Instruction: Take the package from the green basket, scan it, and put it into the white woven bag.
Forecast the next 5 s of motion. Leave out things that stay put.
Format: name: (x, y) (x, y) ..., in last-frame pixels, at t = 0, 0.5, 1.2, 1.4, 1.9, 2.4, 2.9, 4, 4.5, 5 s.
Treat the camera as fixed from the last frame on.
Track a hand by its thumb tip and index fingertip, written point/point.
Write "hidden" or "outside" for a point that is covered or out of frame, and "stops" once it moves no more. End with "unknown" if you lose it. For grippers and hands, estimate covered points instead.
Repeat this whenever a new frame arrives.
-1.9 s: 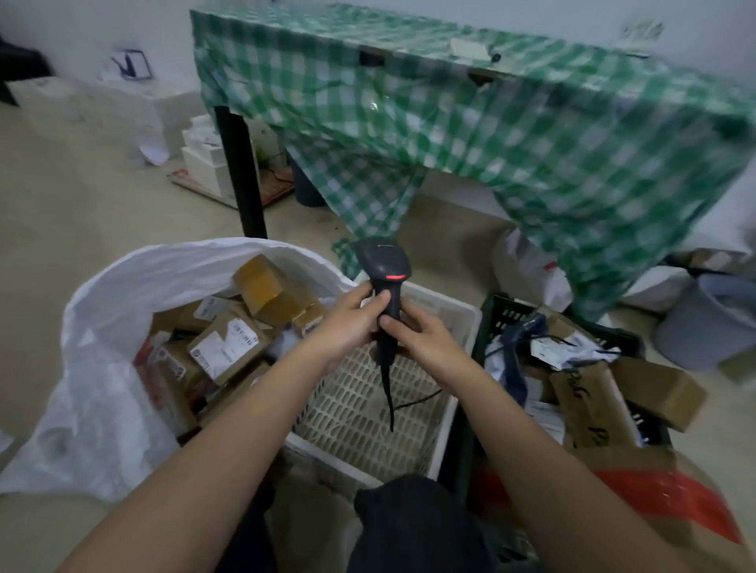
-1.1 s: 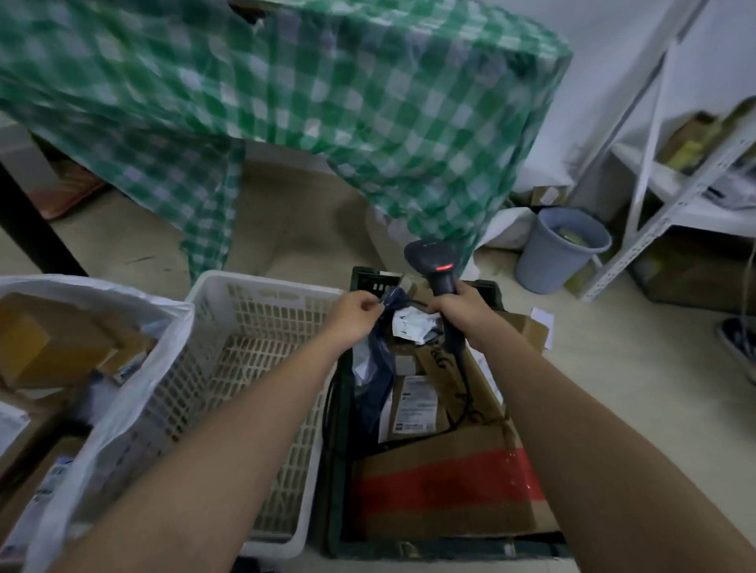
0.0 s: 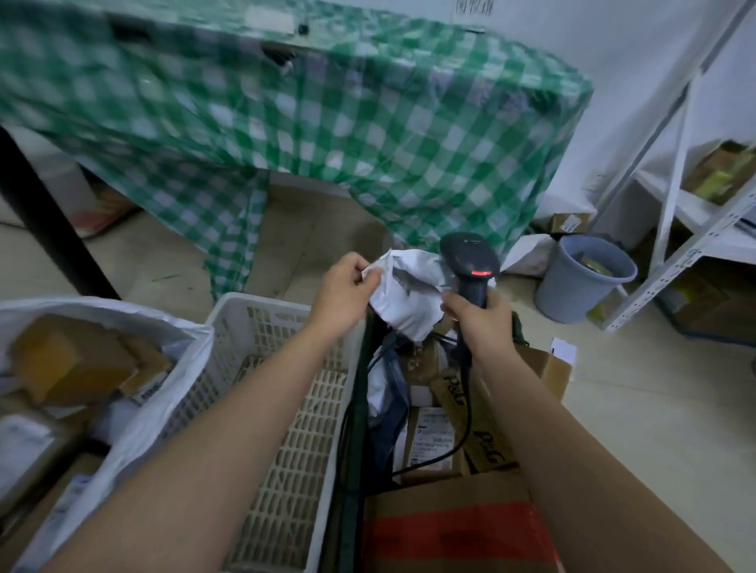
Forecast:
black barcode scanner: (472, 276) (225, 292) (194, 337) (221, 330) (194, 365) (184, 367) (129, 373) (150, 373) (95, 445) (88, 446)
flat white mailer: (410, 292) (140, 403) (67, 460) (27, 398) outside outside (61, 474) (1, 431) outside outside
left hand: (378, 268)/(366, 281) (94, 331)/(108, 324) outside outside outside outside (18, 408)/(29, 378) outside outside outside
right hand: (443, 294)/(454, 294) (189, 325)/(214, 312) (152, 376)/(175, 357) (186, 348)/(203, 348) (155, 385)/(173, 385) (137, 408)/(164, 385) (100, 435)/(105, 391) (121, 406)/(131, 401) (65, 477)/(97, 482) (60, 482)/(81, 487)

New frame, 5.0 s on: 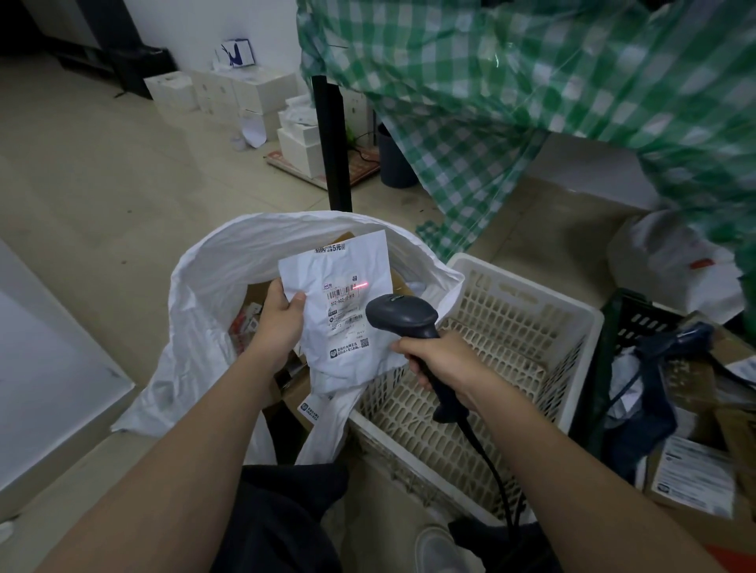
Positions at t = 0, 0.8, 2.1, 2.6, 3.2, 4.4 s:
black barcode scanner: (415, 330) (419, 296) (490, 295) (729, 294) outside outside
flat white mailer: (340, 310) (311, 268) (321, 281) stops
large navy blue mailer: (652, 402) (652, 402) (652, 402) (652, 402) (657, 398) outside
left hand: (301, 291)/(300, 279) (289, 313)/(322, 283) (405, 294)/(399, 270) (618, 319)/(614, 310) (694, 332)/(681, 330) (724, 150)/(745, 161)
right hand: (392, 349)/(408, 358) (394, 307)/(402, 314) (462, 301)/(465, 309) (690, 306)/(695, 307) (733, 335)/(742, 338) outside

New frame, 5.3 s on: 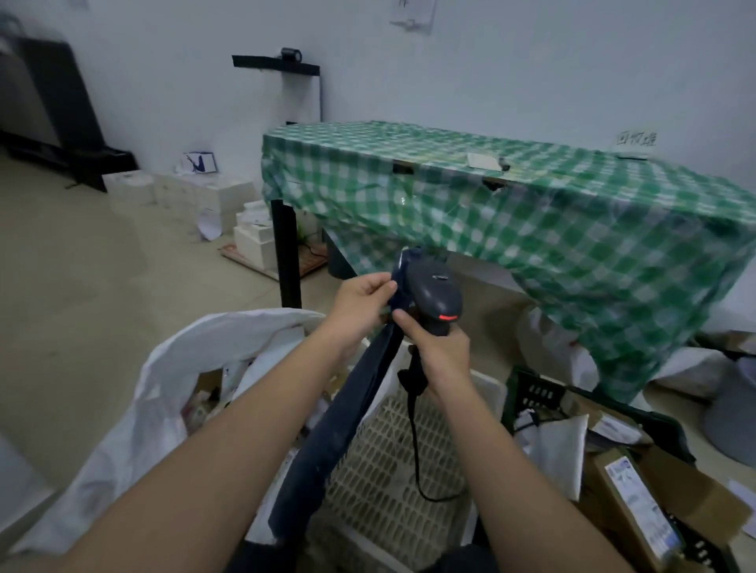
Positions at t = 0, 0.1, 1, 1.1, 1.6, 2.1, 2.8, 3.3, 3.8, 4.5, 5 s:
black barcode scanner: (432, 310) (433, 324) (420, 361) (412, 360) (444, 356) (449, 355) (430, 353) (420, 357) (399, 357) (370, 392) (380, 383)
large navy blue mailer: (348, 402) (348, 407) (383, 383) (389, 395) (403, 408) (388, 399) (350, 395) (343, 416) (328, 424) (313, 410) (312, 405)
left hand: (391, 285)/(403, 281) (389, 305)/(405, 296) (374, 332)/(370, 339) (377, 337)/(380, 339) (371, 368)/(366, 373) (348, 363)/(341, 365) (331, 358)/(323, 351) (317, 373)/(282, 358) (292, 377)/(288, 362) (276, 364)/(277, 349) (274, 360)/(276, 344)
right hand: (394, 312)/(410, 310) (389, 327)/(407, 322) (384, 371)/(395, 367) (376, 374)/(393, 360) (407, 381)/(413, 364) (417, 378)/(427, 363) (409, 360)/(418, 362) (394, 373)/(404, 364) (382, 368)/(389, 365) (364, 411)/(368, 419) (367, 399)/(373, 406)

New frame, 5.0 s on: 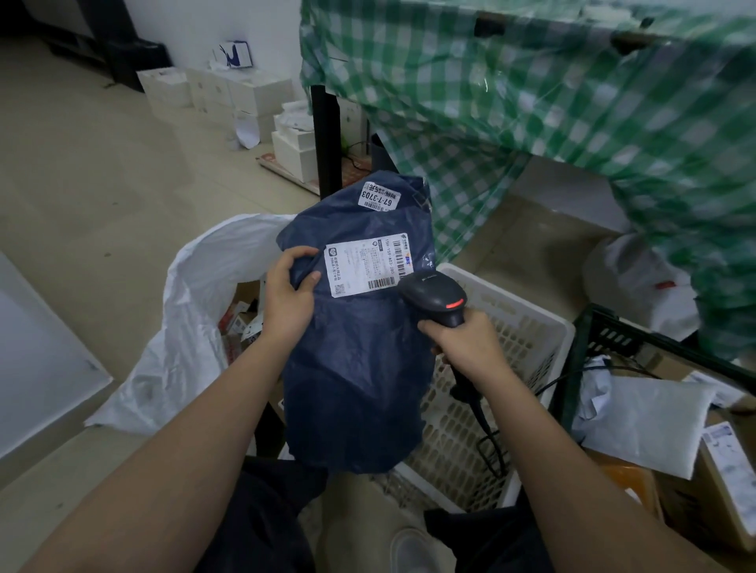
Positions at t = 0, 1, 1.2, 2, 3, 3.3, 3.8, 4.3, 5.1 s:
black barcode scanner: (441, 307) (428, 238) (404, 245) (437, 275) (420, 330) (398, 319) (354, 221) (354, 135) (488, 185)
large navy blue mailer: (358, 325) (295, 313) (300, 336) (294, 328) (285, 313) stops
white woven bag: (213, 331) (213, 331) (213, 331) (271, 356) (285, 370) (290, 375) (288, 334) (267, 294) (299, 311)
left hand: (315, 271)/(317, 251) (297, 272)/(314, 225) (316, 291)/(337, 254) (358, 351)/(363, 294) (260, 283)/(240, 260) (246, 282)/(218, 264) (190, 197)/(199, 212) (100, 97)/(98, 121) (164, 145)/(147, 101)
right hand: (422, 325)/(429, 334) (397, 243)/(413, 241) (380, 255)/(391, 251) (427, 289)/(432, 287) (404, 342)/(411, 340) (388, 334)/(397, 328) (345, 238)/(348, 231) (354, 168)/(353, 152) (462, 211)/(475, 206)

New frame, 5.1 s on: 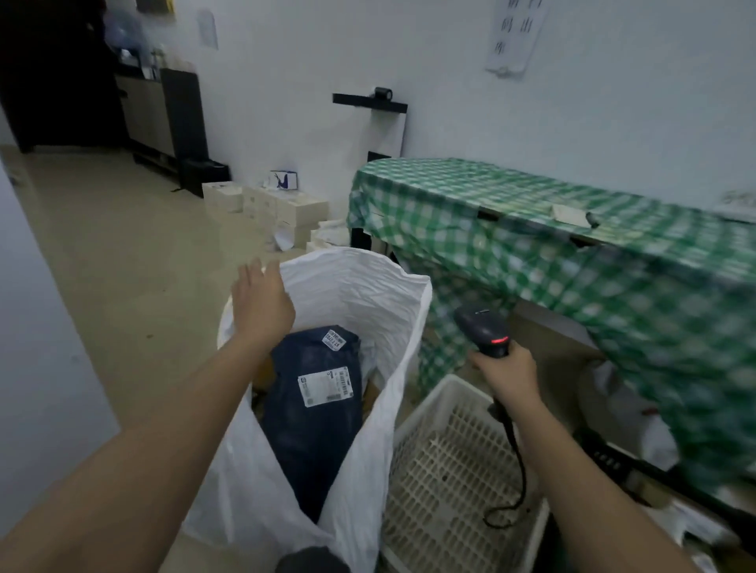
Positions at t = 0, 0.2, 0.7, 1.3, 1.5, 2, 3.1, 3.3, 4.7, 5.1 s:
black barcode scanner: (488, 340) (559, 382) (733, 518) (704, 500) (700, 497) (701, 480) (557, 424) (563, 431) (511, 450) (516, 446)
small pale gray mailer: (588, 514) (588, 514) (588, 514) (589, 518) (585, 520) (611, 501) (476, 456) (477, 474) (446, 424) (453, 423)
white woven bag: (317, 408) (352, 408) stops
left hand: (277, 296)/(271, 268) (401, 327)/(398, 299) (589, 474)/(584, 460) (605, 522)/(580, 511) (591, 515)/(582, 514) (614, 442)/(616, 449) (480, 413)/(481, 396) (484, 414)/(477, 398) (449, 396)/(449, 404) (452, 396)/(452, 404)
right hand: (470, 356)/(479, 353) (530, 393)/(538, 391) (693, 508)/(703, 509) (677, 495)/(679, 496) (672, 490)/(674, 491) (663, 471)/(667, 474) (521, 426)/(531, 418) (526, 437)/(532, 424) (497, 465)/(496, 472) (500, 456)/(500, 462)

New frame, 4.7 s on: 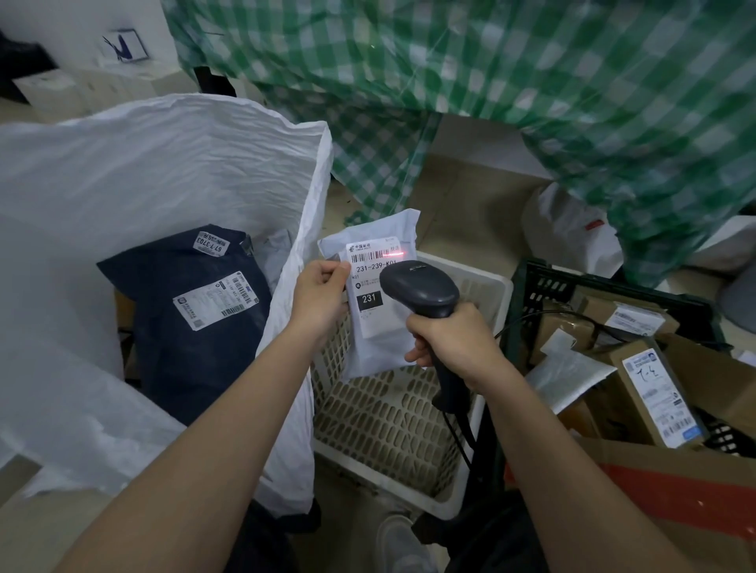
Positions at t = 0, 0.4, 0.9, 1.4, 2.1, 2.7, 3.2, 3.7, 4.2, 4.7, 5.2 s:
black barcode scanner: (428, 305) (433, 298) (461, 244) (372, 204) outside outside outside (589, 261) (507, 269) (545, 274) (681, 301)
small pale gray mailer: (376, 295) (383, 293) (356, 245) (240, 252) (263, 254) stops
cardboard box with red tape: (667, 496) (667, 496) (667, 496) (667, 496) (667, 496) (730, 528) (710, 403) (443, 235) (342, 216) (383, 222) (497, 309)
left hand: (346, 262)/(348, 271) (347, 260)/(348, 269) (277, 210)/(276, 226) (182, 184)/(171, 170) (568, 373)/(549, 343) outside/(708, 478) (719, 431)/(627, 334) (444, 227)/(373, 200) (327, 218)/(254, 206) (365, 232)/(290, 215) (520, 264)/(499, 227)
right hand: (413, 327)/(412, 337) (415, 317)/(415, 324) (415, 249)/(423, 260) (339, 219)/(349, 225) (697, 403)/(704, 405) outside outside (532, 264)/(550, 265) (466, 262)/(489, 262) (503, 271)/(518, 264) (626, 307)/(638, 304)

